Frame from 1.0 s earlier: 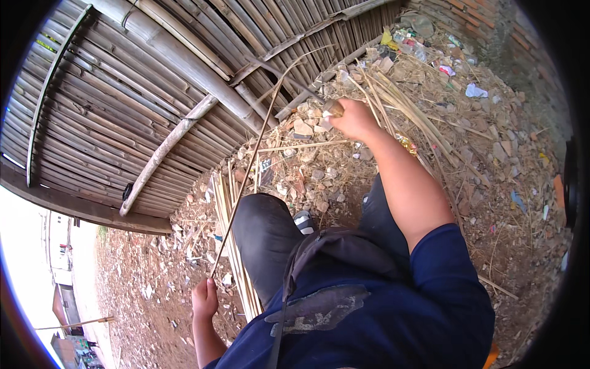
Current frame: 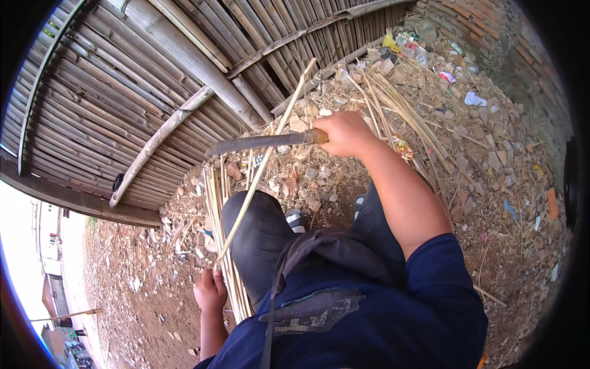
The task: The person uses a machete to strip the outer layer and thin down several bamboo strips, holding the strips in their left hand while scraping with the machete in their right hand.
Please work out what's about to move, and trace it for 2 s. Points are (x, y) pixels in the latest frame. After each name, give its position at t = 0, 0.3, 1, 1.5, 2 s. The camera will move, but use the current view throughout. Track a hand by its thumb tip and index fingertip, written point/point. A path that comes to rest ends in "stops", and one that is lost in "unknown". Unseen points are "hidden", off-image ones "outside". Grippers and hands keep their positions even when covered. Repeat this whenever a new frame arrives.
machete with wooden handle: (267, 141) (298, 114) (391, 77) (319, 56) (279, 110)
long thin bamboo strip: (264, 163) (272, 181) (224, 186) (267, 173) (276, 181)
left hand: (216, 272)/(213, 279) (214, 279)/(214, 286) (195, 298)/(198, 306) (217, 285)/(214, 293) (228, 282)/(225, 283)
right hand: (325, 140)/(324, 134) (338, 130)/(341, 125) (369, 97)/(372, 106) (342, 101)/(352, 96) (328, 133)/(329, 118)

